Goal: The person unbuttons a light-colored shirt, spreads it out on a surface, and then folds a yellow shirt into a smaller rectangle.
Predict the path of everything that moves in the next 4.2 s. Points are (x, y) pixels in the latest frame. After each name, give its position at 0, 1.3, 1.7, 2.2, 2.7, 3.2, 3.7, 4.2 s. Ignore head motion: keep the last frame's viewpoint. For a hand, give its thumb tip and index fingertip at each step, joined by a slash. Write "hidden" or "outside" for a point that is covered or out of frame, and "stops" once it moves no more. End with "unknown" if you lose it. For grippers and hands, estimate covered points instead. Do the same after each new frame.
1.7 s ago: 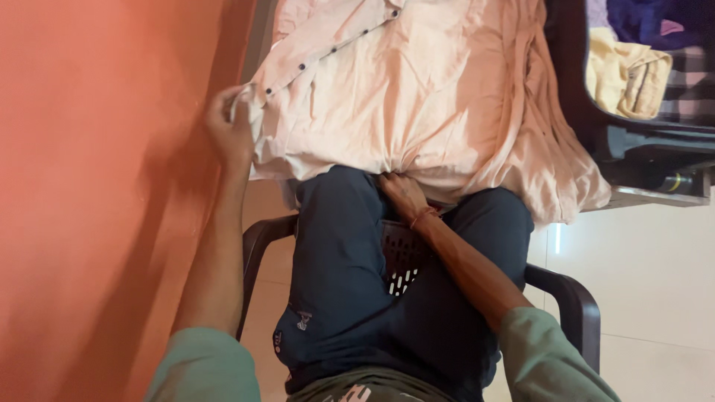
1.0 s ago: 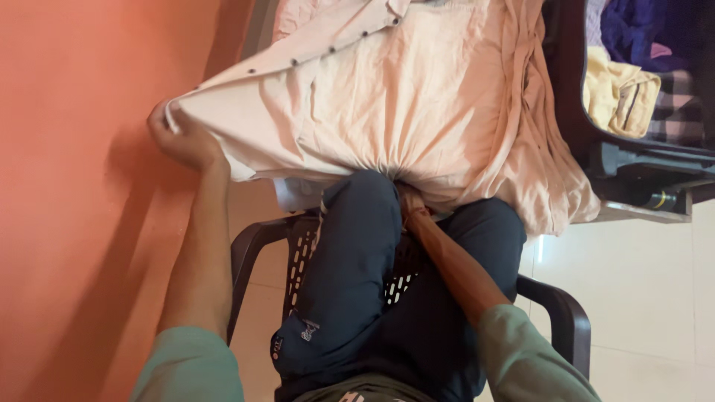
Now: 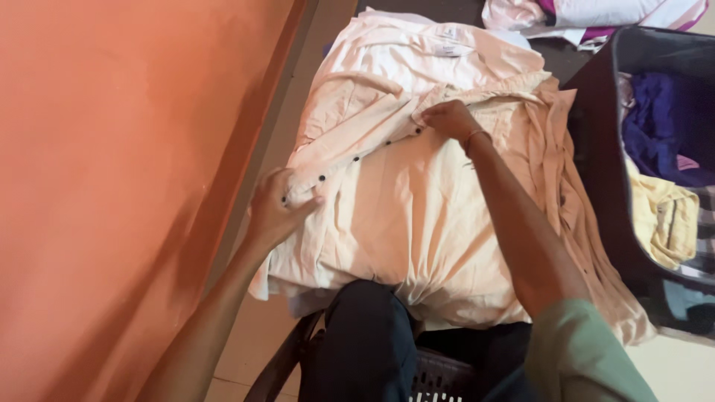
peach button-up shirt: (425, 201) (414, 186) (409, 190) (406, 184) (421, 177) (427, 203) (420, 184) (421, 188)
left hand: (316, 204)/(290, 172) (354, 174)/(340, 131) (353, 170)/(340, 132) (346, 176)/(334, 141) (358, 249)/(348, 202) (320, 282)/(304, 246) (317, 271)/(299, 268) (290, 267)/(278, 274)
right hand: (424, 112)/(420, 106) (480, 103)/(497, 67) (485, 113)/(506, 83) (471, 168)/(499, 145) (483, 256)/(499, 229) (493, 267)/(496, 251) stops

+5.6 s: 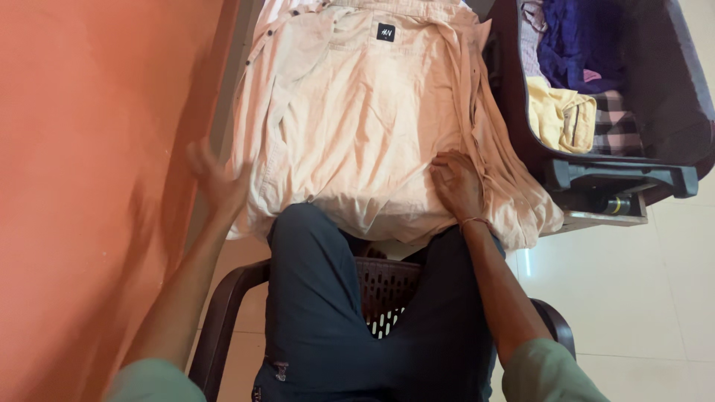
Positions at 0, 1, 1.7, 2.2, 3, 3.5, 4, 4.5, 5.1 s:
left hand: (248, 166)/(202, 142) (308, 172)/(291, 133) (303, 169)/(293, 133) (302, 168)/(292, 136) stops

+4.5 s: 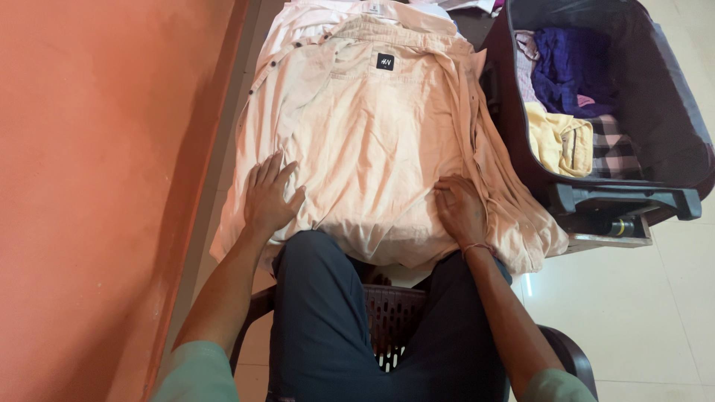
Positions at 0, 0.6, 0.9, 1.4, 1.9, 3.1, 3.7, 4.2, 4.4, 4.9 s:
left hand: (303, 189)/(294, 162) (302, 190)/(293, 162) (303, 190)/(294, 162) (357, 171)/(344, 139) (380, 164)/(370, 134) (379, 180)/(363, 151) (377, 180)/(363, 159) stops
right hand: (438, 190)/(439, 188) (438, 191)/(438, 188) (438, 190)/(438, 188) (414, 197)/(410, 186) (394, 157)/(404, 131) (389, 187)/(408, 155) stops

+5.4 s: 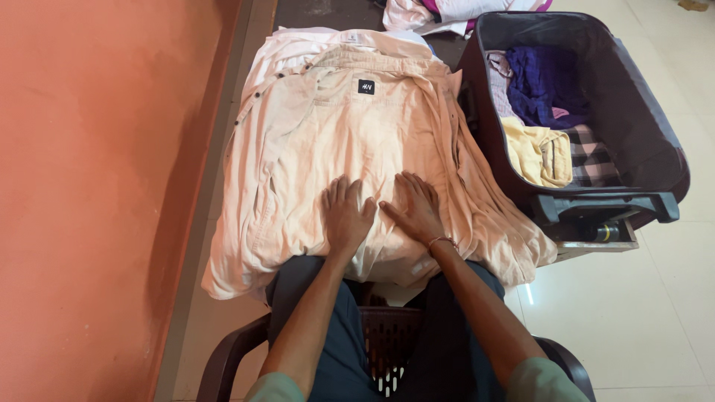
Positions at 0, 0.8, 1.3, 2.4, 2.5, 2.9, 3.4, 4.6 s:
yellow shirt: (538, 153) (538, 153) (538, 153) (538, 153) (538, 153) (538, 153) (532, 159) (524, 132)
right hand: (381, 205)/(399, 177) (381, 205)/(399, 177) (381, 205)/(398, 176) (380, 204)/(396, 175) (389, 200)/(395, 185) (490, 111)/(490, 110) (504, 135)/(500, 129) (529, 144)/(528, 138)

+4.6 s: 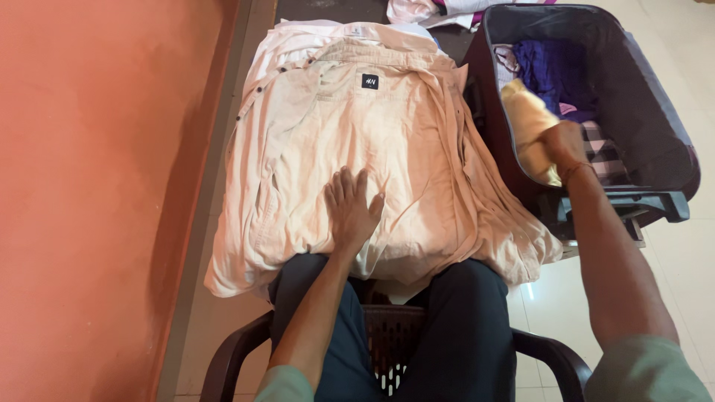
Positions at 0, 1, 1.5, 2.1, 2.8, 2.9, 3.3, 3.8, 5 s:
yellow shirt: (533, 128) (438, 73) (408, 22) (340, 94) (344, 87) (345, 83) (360, 96) (364, 103) (364, 84)
left hand: (381, 196)/(361, 170) (382, 194)/(363, 170) (382, 195)/(362, 171) (383, 193)/(363, 169) (384, 193)/(364, 170) (383, 193)/(365, 170) (382, 195)/(363, 169) (379, 185)/(367, 171) (386, 181)/(377, 166)
right hand: (539, 141)/(537, 134) (517, 19)/(487, 18) outside (383, 138)/(369, 130) (388, 110)/(373, 95) (400, 93)/(377, 81) (399, 142)/(392, 114) (394, 88)/(409, 75) (390, 63)/(407, 50)

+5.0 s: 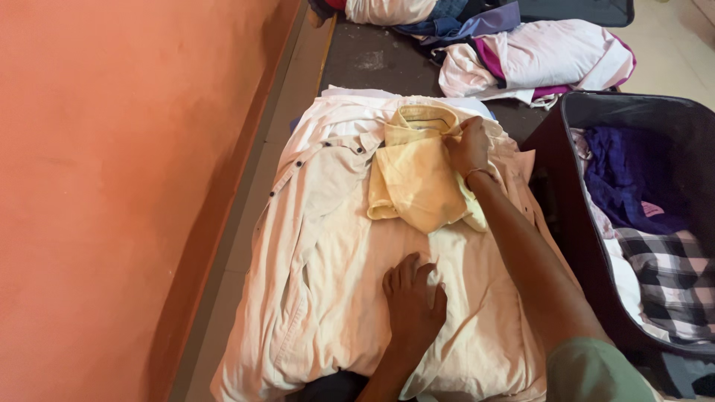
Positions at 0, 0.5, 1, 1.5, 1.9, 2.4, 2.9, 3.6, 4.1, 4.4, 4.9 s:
yellow shirt: (422, 171) (420, 173) (420, 175) (422, 169) (441, 185) (445, 229) (444, 242) (439, 246) (438, 248) (437, 245) (440, 241)
left hand: (442, 287)/(432, 266) (443, 286)/(431, 265) (443, 289)/(433, 267) (439, 287)/(429, 262) (441, 293)/(433, 263) (374, 285)/(385, 279) (397, 310)/(382, 286) (384, 325)/(377, 306) (372, 316)/(361, 298) (371, 315)/(344, 294) (409, 288)/(391, 253)
right hand: (443, 136)/(464, 124) (438, 162)/(428, 138) (433, 167)/(431, 146) (448, 167)/(445, 162) (484, 242)/(481, 230) (478, 350)/(475, 344) (487, 373)/(490, 338) (493, 345)/(488, 338) (502, 365)/(496, 353) (503, 364)/(497, 356) (490, 366)/(481, 348)

